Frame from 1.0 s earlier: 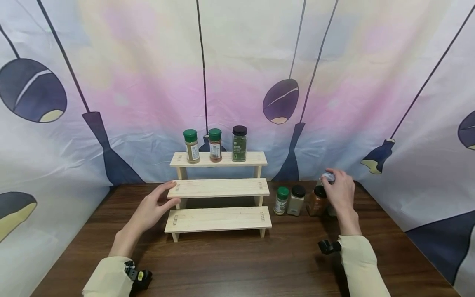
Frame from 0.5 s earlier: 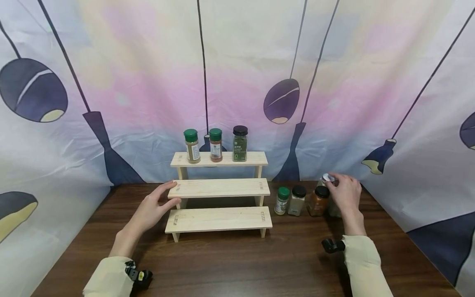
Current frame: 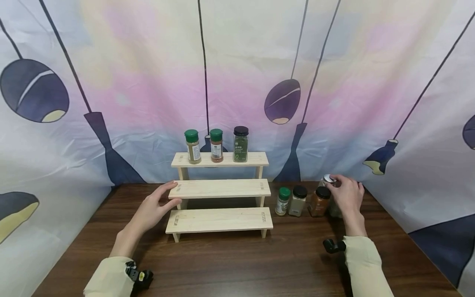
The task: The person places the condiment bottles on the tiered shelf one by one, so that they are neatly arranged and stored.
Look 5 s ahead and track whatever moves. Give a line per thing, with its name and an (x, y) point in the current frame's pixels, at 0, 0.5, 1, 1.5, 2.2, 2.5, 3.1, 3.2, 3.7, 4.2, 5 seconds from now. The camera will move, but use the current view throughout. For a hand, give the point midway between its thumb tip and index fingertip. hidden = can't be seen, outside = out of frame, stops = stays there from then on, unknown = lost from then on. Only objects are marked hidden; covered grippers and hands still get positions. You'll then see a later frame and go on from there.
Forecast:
silver-lidded jar of beige spice: (324, 186) (325, 186) (324, 186) (327, 182) (334, 176) (334, 171) (317, 163) (312, 161) (295, 152) (276, 146) (260, 147)
right hand: (324, 180) (325, 180) (325, 179) (329, 174) (335, 166) (335, 160) (317, 154) (312, 152) (294, 142) (274, 135) (256, 134)

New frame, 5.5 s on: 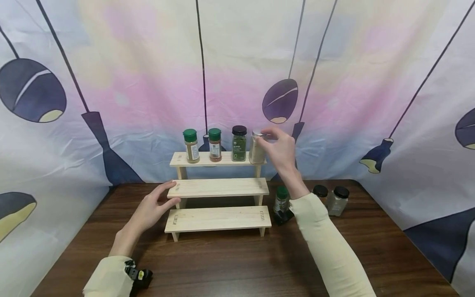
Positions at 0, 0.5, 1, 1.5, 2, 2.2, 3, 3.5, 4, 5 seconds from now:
right hand: (253, 135) (253, 135) (259, 138) (254, 136) (255, 135) (260, 138) (273, 166) (274, 177) (274, 184) (274, 195)

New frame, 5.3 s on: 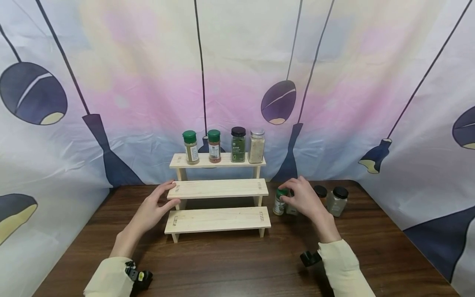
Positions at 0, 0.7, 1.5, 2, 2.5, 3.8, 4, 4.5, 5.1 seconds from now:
green-capped bottle of pale spice: (280, 201) (278, 199) (273, 196) (260, 190) (239, 184) (192, 178) stops
right hand: (273, 195) (271, 191) (264, 187) (252, 181) (229, 174) (179, 166) (177, 167) (182, 166) (206, 169)

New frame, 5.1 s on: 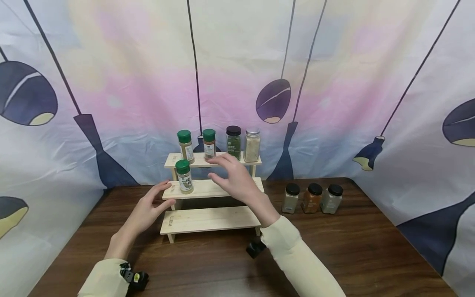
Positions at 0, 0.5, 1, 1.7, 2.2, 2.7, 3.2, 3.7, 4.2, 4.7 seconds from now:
right hand: (201, 169) (222, 174) (234, 181) (243, 183) (261, 178) (275, 179) (282, 183) (283, 188) stops

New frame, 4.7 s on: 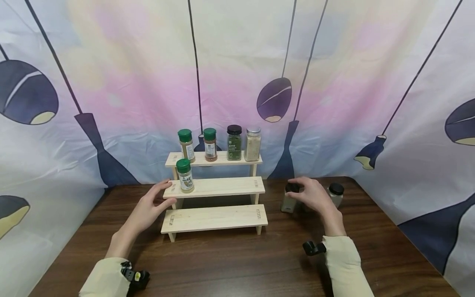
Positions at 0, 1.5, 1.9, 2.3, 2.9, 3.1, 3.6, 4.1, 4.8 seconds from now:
black-lidded jar of gray-beige spice: (290, 198) (283, 187) (276, 186) (270, 180) (250, 173) (242, 173) (223, 174) (212, 173) (209, 174)
right hand: (282, 188) (275, 176) (267, 174) (261, 168) (239, 162) (231, 162) (210, 162) (198, 163) (197, 161)

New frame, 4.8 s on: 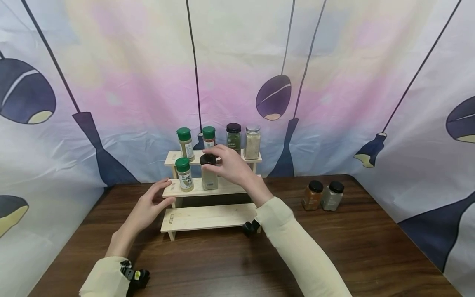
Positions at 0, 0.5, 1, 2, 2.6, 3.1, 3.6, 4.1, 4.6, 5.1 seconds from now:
right hand: (196, 159) (210, 161) (227, 167) (246, 178) (254, 179) (269, 176) (283, 175) (295, 176) (301, 179) (305, 184)

